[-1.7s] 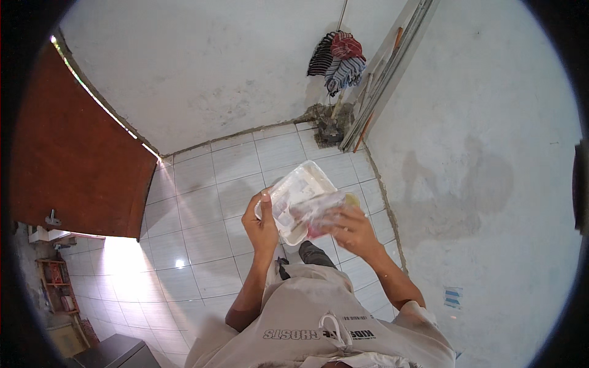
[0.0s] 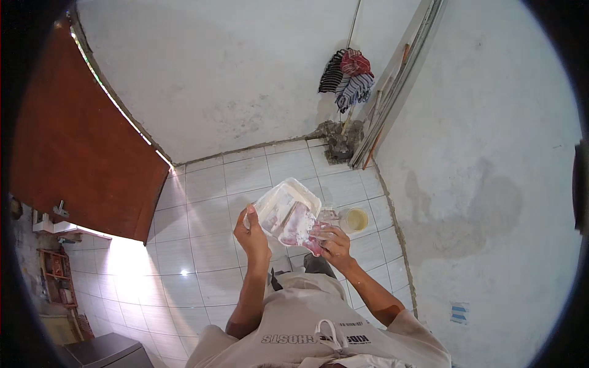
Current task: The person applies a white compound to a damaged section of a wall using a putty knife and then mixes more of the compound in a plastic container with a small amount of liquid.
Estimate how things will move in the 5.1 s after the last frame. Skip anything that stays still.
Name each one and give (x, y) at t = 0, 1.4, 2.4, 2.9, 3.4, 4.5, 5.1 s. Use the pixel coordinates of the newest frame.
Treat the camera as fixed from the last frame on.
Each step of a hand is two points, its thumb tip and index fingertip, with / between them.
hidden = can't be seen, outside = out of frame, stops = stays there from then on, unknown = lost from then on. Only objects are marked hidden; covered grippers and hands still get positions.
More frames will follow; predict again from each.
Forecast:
white rectangular plastic tub: (285, 208) (309, 193) (311, 204) (317, 205) (323, 206) stops
red plastic putty scraper: (302, 228) (353, 175) (302, 191) (308, 191) (316, 193) stops
clear cup with colorful print: hidden hidden hidden (319, 245) (332, 236) (348, 224) (340, 203)
left hand: (250, 206)/(254, 205) (287, 173)/(290, 176) (296, 193)/(297, 194) (302, 195)/(303, 194) (311, 196)/(311, 195) stops
right hand: (316, 246)/(319, 245) (367, 177)/(368, 171) (349, 226)/(347, 225) (315, 245)/(320, 247) (334, 239)/(337, 239) (350, 227)/(351, 229) (340, 209)/(345, 209)

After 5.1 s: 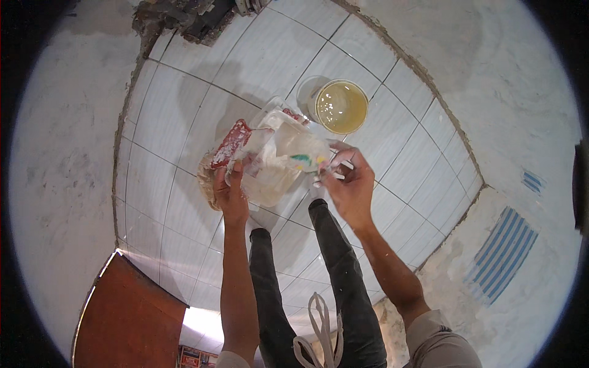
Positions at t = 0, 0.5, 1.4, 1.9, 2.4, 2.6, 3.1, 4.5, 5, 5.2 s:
white rectangular plastic tub: (279, 158) (275, 160) (261, 171) (273, 159) (307, 146) (306, 148) (305, 153) (287, 162) (173, 206) (168, 196)
red plastic putty scraper: (241, 149) (233, 153) (222, 166) (229, 152) (264, 133) (265, 136) (268, 142) (245, 159) (144, 217) (136, 208)
clear cup with colorful print: (308, 155) (293, 187) (365, 111) (335, 117) (340, 110) (348, 112) (340, 151) (351, 138) (309, 154) (309, 154)
left hand: (236, 166)/(235, 157) (230, 172)/(228, 159) (221, 183)/(220, 175) (228, 170)/(224, 159) (263, 154)/(254, 139) (265, 156)/(257, 145) (267, 164)/(260, 153) (247, 180)/(241, 169) (151, 233)/(151, 223) (143, 224)/(141, 213)
right hand: (321, 170)/(333, 162) (301, 199)/(313, 196) (358, 115)/(369, 115) (327, 123)/(335, 121) (349, 115)/(349, 112) (361, 121)/(362, 117) (352, 167)/(367, 159) (352, 138)/(355, 135) (267, 186)/(264, 174) (248, 170)/(248, 153)

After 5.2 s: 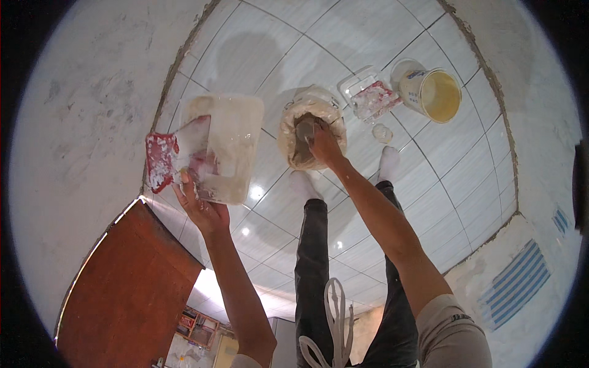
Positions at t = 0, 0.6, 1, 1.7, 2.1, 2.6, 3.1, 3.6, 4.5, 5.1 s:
white rectangular plastic tub: (223, 148) (208, 158) (209, 166) (238, 176) (273, 178) (289, 165) (289, 172) (278, 174) (226, 190) (225, 200)
red plastic putty scraper: (179, 156) (167, 167) (171, 172) (197, 181) (235, 180) (252, 161) (256, 169) (237, 176) (192, 199) (193, 210)
powder-coated plastic scoop cup: (306, 132) (298, 129) (293, 127) (298, 155) (285, 211) (178, 358) (194, 310) (228, 224) (282, 152) (288, 144)
left hand: (185, 177)/(183, 164) (170, 186)/(165, 174) (175, 190)/(173, 180) (200, 202)/(196, 192) (237, 199)/(236, 191) (254, 186)/(252, 178) (254, 195)/(251, 183) (240, 200)/(239, 188) (197, 215)/(194, 211) (198, 227)/(193, 216)
right hand: (310, 139)/(313, 121) (307, 141)/(306, 128) (307, 140)/(303, 124) (316, 153)/(329, 138) (345, 179)/(360, 156) (334, 205)/(347, 187) (335, 198)/(339, 189) (347, 172)/(378, 139) (314, 134)/(316, 126) (311, 146)/(322, 135)

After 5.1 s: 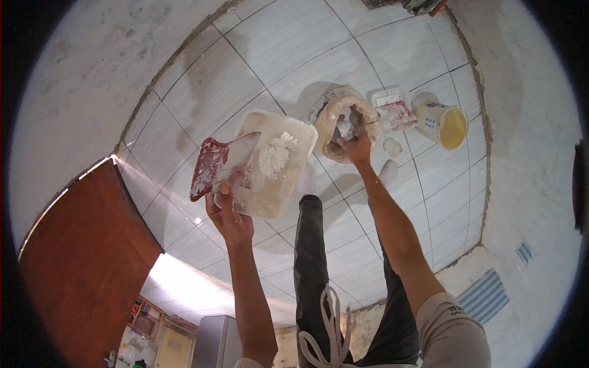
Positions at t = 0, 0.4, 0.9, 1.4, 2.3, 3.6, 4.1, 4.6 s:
white rectangular plastic tub: (270, 164) (301, 159) (359, 162) (372, 158) (357, 141) hidden hidden hidden
red plastic putty scraper: (223, 167) (258, 159) (323, 152) (333, 148) (313, 132) hidden hidden hidden
powder-coated plastic scoop cup: (346, 126) (383, 136) (417, 155) (400, 168) hidden hidden hidden hidden
left hand: (225, 190)/(218, 174) (257, 181)/(255, 172) (318, 176)/(311, 162) (331, 172)/(323, 157) (306, 157)/(302, 147) unknown
right hand: (340, 138)/(352, 131) (386, 151)/(396, 144) (408, 181)/(427, 178) (407, 186)/(421, 188) (363, 130)/(366, 125) unknown

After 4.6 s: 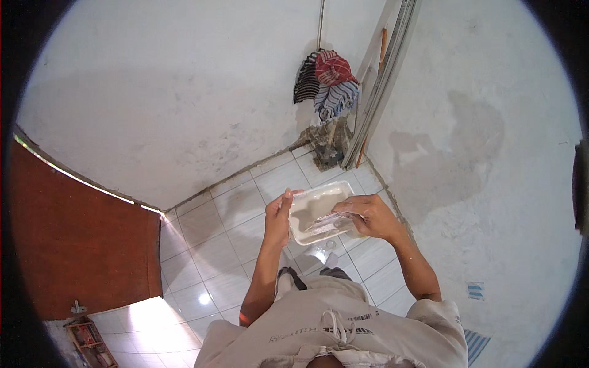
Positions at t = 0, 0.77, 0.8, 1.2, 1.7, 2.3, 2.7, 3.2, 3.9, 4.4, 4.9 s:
red plastic putty scraper: (329, 222) (331, 228) (331, 229) (331, 233) (334, 219) (334, 234) (336, 214) (318, 232) (316, 232) (327, 230) (327, 216)
right hand: (350, 219)/(335, 209) (352, 231)/(336, 225) (352, 233)/(336, 227) (351, 233)/(338, 223) (345, 225)/(330, 210) (357, 234)/(340, 227) (348, 217)/(339, 202) (345, 241)/(324, 234) (346, 245)/(323, 236) (347, 227)/(333, 217) (347, 219)/(330, 208)

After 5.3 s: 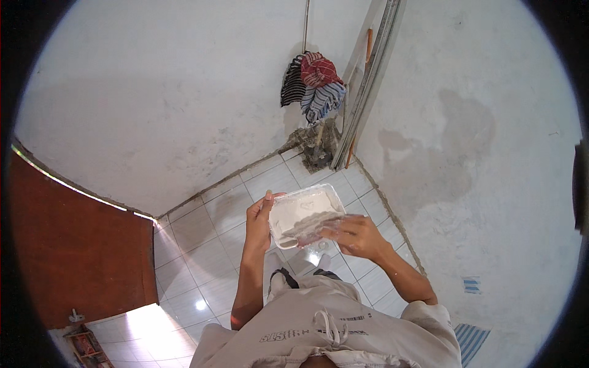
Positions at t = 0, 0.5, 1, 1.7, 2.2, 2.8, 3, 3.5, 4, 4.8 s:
red plastic putty scraper: (313, 231) (320, 240) (336, 192) (316, 215) (317, 219) (318, 222) (320, 220) (307, 230) (309, 233) (311, 236)
left hand: (271, 193)/(285, 197) (265, 190)/(279, 193) (268, 196)/(281, 196) (274, 198)/(286, 199) (276, 200)/(288, 202) (279, 203)/(290, 206) (279, 204)/(292, 207) (270, 202)/(283, 204) stops
right hand: (337, 239)/(319, 231) (353, 249)/(333, 242) (363, 199)/(355, 182) (333, 218)/(316, 207) (325, 216)/(308, 205) (323, 216)/(309, 204) (329, 212)/(314, 200) (333, 232)/(319, 226) (332, 231)/(316, 221) (335, 237)/(319, 231)

